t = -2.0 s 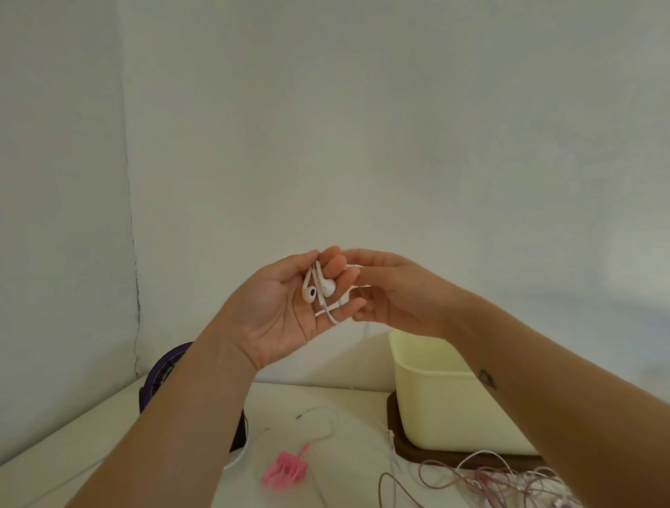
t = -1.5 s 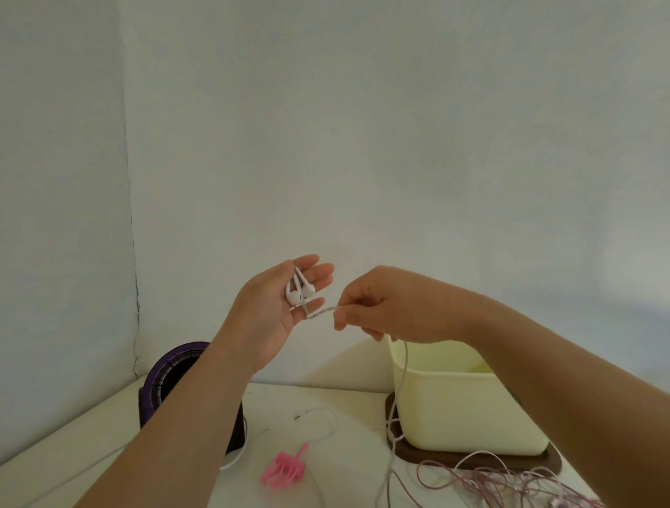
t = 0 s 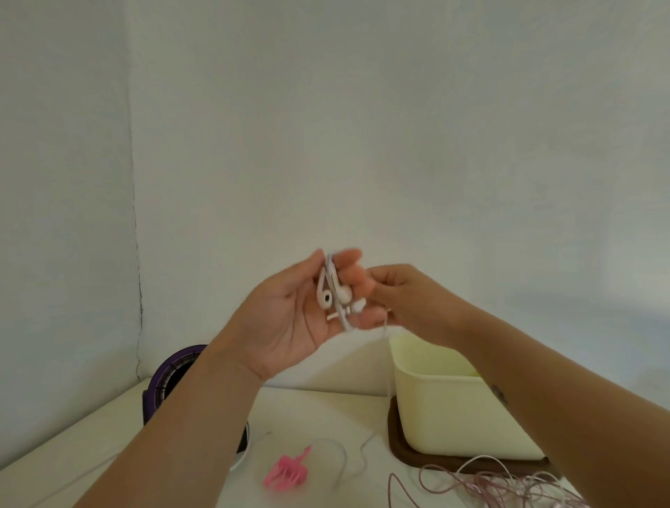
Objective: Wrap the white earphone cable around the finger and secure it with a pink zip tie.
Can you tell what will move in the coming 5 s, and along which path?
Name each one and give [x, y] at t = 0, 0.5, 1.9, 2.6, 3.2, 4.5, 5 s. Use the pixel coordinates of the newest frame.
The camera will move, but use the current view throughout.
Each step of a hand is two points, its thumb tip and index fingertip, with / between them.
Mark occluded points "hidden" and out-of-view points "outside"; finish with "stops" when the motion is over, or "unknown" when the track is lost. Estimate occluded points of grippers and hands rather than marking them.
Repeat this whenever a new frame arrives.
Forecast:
white wired earphones: [336, 294] [286, 284] [343, 307] [340, 325] [325, 309] [371, 347] [419, 365]
left hand: [327, 251]/[363, 257] [281, 253]/[298, 246] [340, 258]/[379, 283] [345, 280]/[375, 317] [306, 275]/[336, 272] [338, 319]/[358, 343] [400, 325]/[417, 362]
right hand: [347, 283]/[343, 302] [346, 310]/[341, 349] [349, 250]/[363, 275] [338, 276]/[353, 289] [352, 332]/[357, 354] [381, 356]/[391, 344] [429, 373]/[426, 378]

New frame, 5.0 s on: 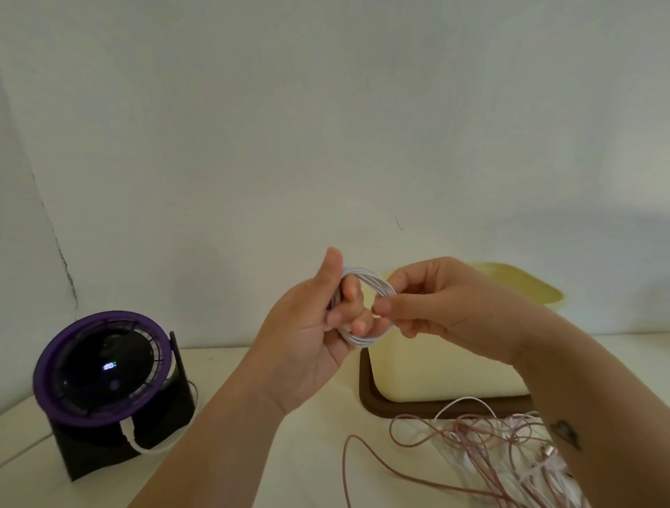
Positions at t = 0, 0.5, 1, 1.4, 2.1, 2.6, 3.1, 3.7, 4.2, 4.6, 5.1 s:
white wired earphones: [363, 305] [358, 298] [364, 304] [372, 310] [366, 296] [359, 299] [367, 312] [363, 300] [366, 317] [353, 318] [210, 362]
left hand: [333, 253]/[357, 301] [357, 293]/[368, 294] [360, 294]/[360, 299] [381, 318]/[375, 326] [355, 281]/[372, 316] [383, 304]/[366, 326] [386, 327]/[362, 353] [372, 313]/[361, 350] [386, 332]/[375, 364] [359, 289]/[374, 333] [207, 373]/[209, 416]
right hand: [378, 315]/[377, 321] [382, 293]/[376, 298] [371, 297]/[379, 303] [375, 298]/[383, 308] [375, 274]/[370, 267] [362, 274]/[357, 266] [373, 296]/[371, 293] [374, 285]/[353, 290] [369, 317]/[359, 305] [366, 291]/[363, 296] [203, 358]/[196, 356]

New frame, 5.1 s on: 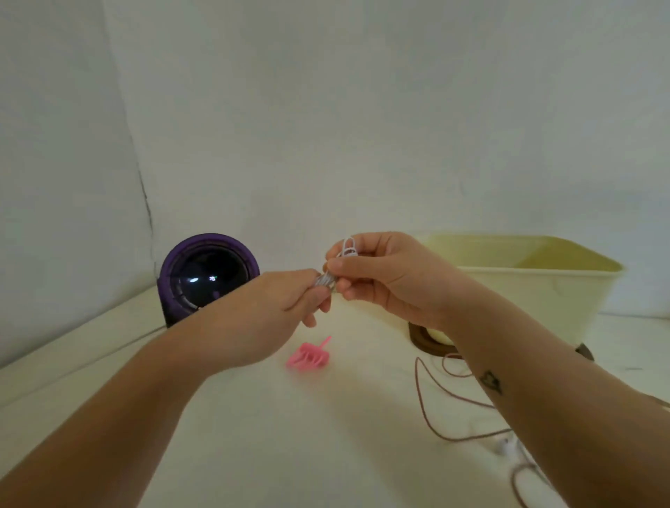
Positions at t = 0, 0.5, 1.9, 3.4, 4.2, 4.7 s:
white wired earphones: [333, 272] [311, 309] [313, 326] [475, 233] [486, 257] [499, 239]
pink cable tie with round ends: hidden hidden [322, 366] [554, 261] [499, 265] [518, 252]
left hand: [328, 281]/[329, 313] [308, 318]/[314, 339] [309, 336]/[304, 360] [474, 238]/[480, 268] [499, 252]/[500, 272] [491, 220]/[504, 255]
right hand: [327, 269]/[325, 265] [320, 343]/[331, 361] [327, 360]/[329, 357] [505, 223]/[508, 219] [485, 237]/[467, 225] [492, 226]/[487, 203]

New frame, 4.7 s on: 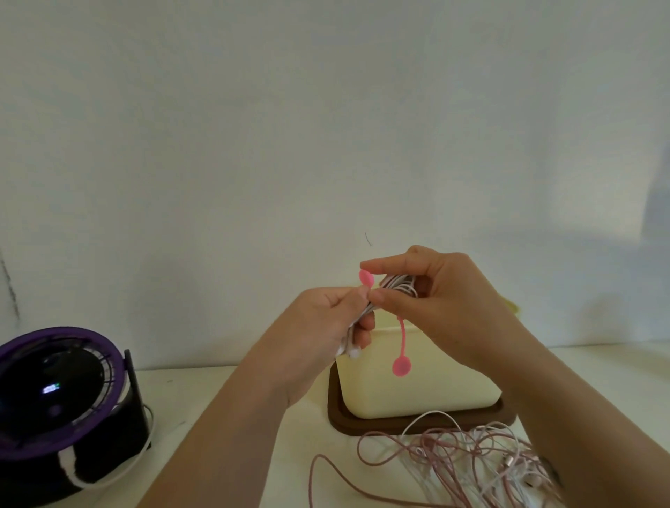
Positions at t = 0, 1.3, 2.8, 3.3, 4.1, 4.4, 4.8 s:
white wired earphones: [375, 304] [366, 272] [367, 299] [334, 278] [351, 291] [368, 280] [368, 279]
pink cable tie with round ends: [396, 317] [371, 304] [375, 277] [335, 280] [361, 288] [376, 274] [383, 270]
left hand: [367, 282]/[385, 320] [353, 255]/[368, 269] [376, 276]/[383, 292] [333, 267]/[347, 274] [376, 286]/[382, 295] [384, 282]/[394, 270] [383, 272]/[388, 269]
right hand: [364, 291]/[354, 266] [369, 302]/[357, 318] [374, 268]/[372, 259] [343, 296]/[335, 281] [361, 290]/[359, 286] [376, 273]/[374, 274] [374, 271]/[375, 260]

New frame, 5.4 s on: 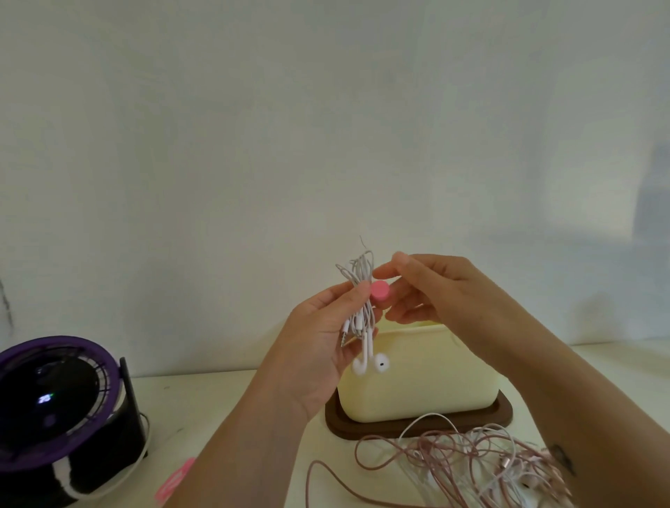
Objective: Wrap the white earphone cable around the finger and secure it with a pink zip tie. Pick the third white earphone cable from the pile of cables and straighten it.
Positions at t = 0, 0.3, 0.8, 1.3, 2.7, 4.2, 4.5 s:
white wired earphones: [361, 302] [363, 306] [374, 323] [411, 278] hidden hidden hidden
pink cable tie with round ends: [378, 290] [380, 305] [384, 324] [421, 281] hidden hidden hidden
white wired earphones: hidden hidden hidden hidden hidden [496, 418] [430, 283]
tangled pink earphone cables: [461, 464] [461, 464] [461, 464] [461, 464] outside outside outside
left hand: [372, 287]/[386, 283] [379, 288]/[387, 294] [378, 306]/[387, 309] [365, 322]/[372, 307] outside [374, 448]/[375, 461] [453, 278]/[433, 257]
right hand: [389, 256]/[368, 282] [374, 299]/[377, 308] [386, 299]/[378, 299] [433, 268]/[428, 267] outside [456, 347]/[457, 360] [436, 230]/[434, 243]

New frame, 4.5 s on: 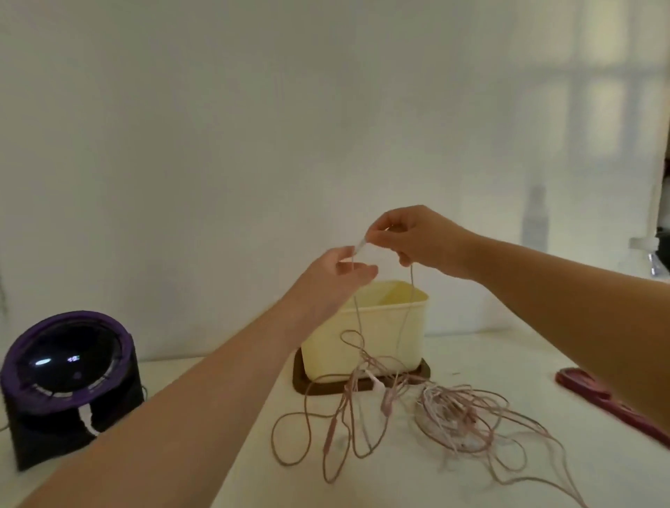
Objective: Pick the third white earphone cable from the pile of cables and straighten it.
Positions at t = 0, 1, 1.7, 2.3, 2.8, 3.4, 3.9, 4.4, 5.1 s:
white wired earphones: [362, 267] [378, 244] [364, 267] [339, 254] [303, 305] [245, 312] [231, 332] [207, 320] [272, 322]
tangled pink earphone cables: [398, 413] [394, 339] [374, 348] [343, 373] [381, 379] [348, 371] [366, 379] [402, 371] [395, 415]
left hand: [374, 263]/[366, 252] [312, 251]/[282, 269] [255, 276]/[245, 293] [267, 273]/[271, 290] [324, 243]/[334, 269] [298, 235]/[304, 259] [290, 251]/[293, 265] [248, 240]/[244, 242] [315, 227]/[322, 239]
right hand: [365, 235]/[365, 242] [468, 245]/[450, 250] [468, 226]/[458, 245] [445, 244]/[441, 267] [342, 295]/[342, 320] [291, 338]/[263, 334] [348, 280]/[343, 280] [436, 285]/[426, 284] [325, 316]/[319, 306]

